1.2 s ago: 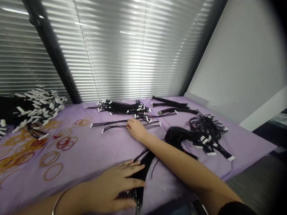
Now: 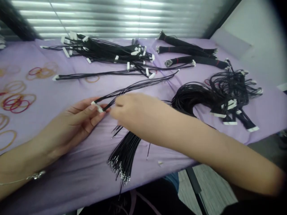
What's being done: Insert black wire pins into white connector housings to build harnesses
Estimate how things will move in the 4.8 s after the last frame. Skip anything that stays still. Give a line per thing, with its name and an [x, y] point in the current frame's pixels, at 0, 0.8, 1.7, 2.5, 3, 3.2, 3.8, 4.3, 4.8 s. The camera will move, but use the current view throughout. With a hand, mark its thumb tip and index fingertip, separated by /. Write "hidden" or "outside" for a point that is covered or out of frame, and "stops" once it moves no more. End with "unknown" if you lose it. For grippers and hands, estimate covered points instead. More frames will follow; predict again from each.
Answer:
black wire harness with white connectors: [132, 88] [134, 95] [130, 99] [130, 100] [130, 100] stops
right hand: [117, 117]/[117, 121] [117, 117]/[116, 118] [121, 115]/[121, 118] [123, 114]/[124, 121] [123, 114]/[123, 118] [122, 114]/[122, 117] [119, 117]/[121, 119] [118, 117]/[121, 123] [115, 118]/[118, 124]

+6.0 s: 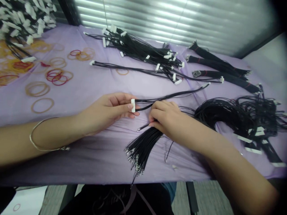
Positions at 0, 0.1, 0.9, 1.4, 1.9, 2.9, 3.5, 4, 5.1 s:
few black wires with metal pins: [149, 124] [149, 123] [160, 113] [160, 113] [160, 113] [156, 116] [155, 116] [150, 113] hidden
left hand: [138, 107]/[140, 104] [139, 108]/[140, 104] [138, 113]/[143, 109] [138, 114]/[143, 111] [137, 115]/[145, 111] [139, 119]/[146, 115] [138, 116]/[145, 114] [139, 116]/[143, 113] [138, 109]/[140, 110]
right hand: [151, 122]/[152, 124] [150, 122]/[152, 124] [152, 114]/[152, 119] [153, 113]/[152, 118] [153, 114]/[152, 119] [147, 116]/[145, 120] [146, 115]/[145, 118] [146, 114]/[143, 116] [145, 123]/[140, 121]

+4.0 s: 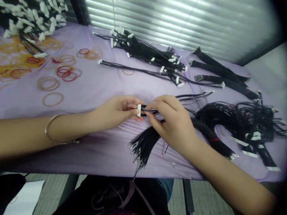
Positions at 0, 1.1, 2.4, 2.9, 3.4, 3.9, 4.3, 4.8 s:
black wire harness with white connectors: [175, 98] [170, 100] stops
few black wires with metal pins: hidden [156, 118] [165, 113] [166, 115] [166, 117] stops
left hand: [143, 114]/[148, 111] [143, 108]/[145, 109] [144, 108]/[146, 110] [144, 108]/[147, 111] stops
right hand: [150, 113]/[147, 114] [150, 120]/[145, 119] [161, 114]/[160, 117] [160, 115]/[159, 118] [160, 117]/[159, 121] [158, 118]/[157, 122] stops

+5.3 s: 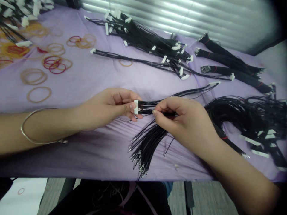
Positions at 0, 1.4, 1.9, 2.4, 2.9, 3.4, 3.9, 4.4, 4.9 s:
black wire harness with white connectors: [171, 96] [171, 97] [171, 97] [171, 97] [172, 95] [175, 92] [173, 93] [176, 92] [179, 92]
few black wires with metal pins: [165, 113] [163, 114] [160, 113] [160, 114] [156, 114] [154, 111] [153, 113] [155, 109] [158, 110]
left hand: [141, 106]/[145, 111] [142, 108]/[145, 110] [142, 108]/[146, 110] [142, 108]/[145, 111] [141, 109]/[145, 111] [144, 107]/[142, 106] [142, 106]/[141, 106] [142, 103]/[142, 99] [141, 101]/[143, 97]
right hand: [158, 114]/[157, 118] [155, 115]/[154, 120] [150, 113]/[149, 117] [150, 112]/[148, 119] [147, 111]/[146, 116] [145, 108]/[143, 111] [145, 111]/[144, 115] [145, 109]/[142, 106] [153, 106]/[149, 108]

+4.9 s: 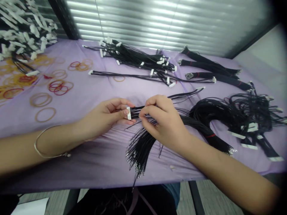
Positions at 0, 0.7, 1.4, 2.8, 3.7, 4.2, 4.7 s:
black wire harness with white connectors: [164, 100] [164, 101] [159, 106] [153, 110] [154, 110] stops
few black wires with metal pins: hidden hidden hidden [151, 123] [154, 118] stops
left hand: [134, 112]/[136, 108] [134, 113]/[135, 109] [134, 118]/[135, 112] [134, 117]/[134, 123] [132, 118]/[138, 121] stops
right hand: [144, 115]/[142, 117] [144, 113]/[142, 115] [137, 134]/[138, 136] [144, 125]/[145, 128] [146, 120]/[147, 124] [145, 118]/[144, 123] [143, 119]/[143, 125]

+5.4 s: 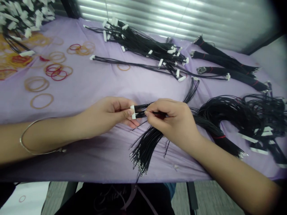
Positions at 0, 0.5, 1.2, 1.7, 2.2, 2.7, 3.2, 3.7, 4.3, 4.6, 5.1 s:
few black wires with metal pins: [159, 113] [154, 116] hidden hidden hidden hidden hidden hidden hidden hidden hidden
few black wires with metal pins: hidden hidden hidden hidden [152, 126] [155, 122] [155, 120] [158, 118] [160, 112] [161, 115] [160, 115]
left hand: [138, 113]/[141, 119] [137, 114]/[139, 120] [137, 106]/[136, 111] [138, 108]/[138, 113] [139, 108]/[137, 112] [140, 109]/[138, 112] [139, 109]/[139, 112] [137, 108]/[138, 113] [137, 109]/[138, 112] [137, 111]/[140, 116] [137, 111]/[142, 116]
right hand: [148, 114]/[147, 118] [144, 116]/[143, 121] [147, 122]/[146, 122] [149, 137]/[148, 137] [146, 129]/[146, 132] [147, 125]/[143, 126] [145, 123]/[140, 123] [148, 121]/[146, 123] [149, 113]/[149, 116] [151, 115]/[152, 121] [151, 116]/[151, 122]

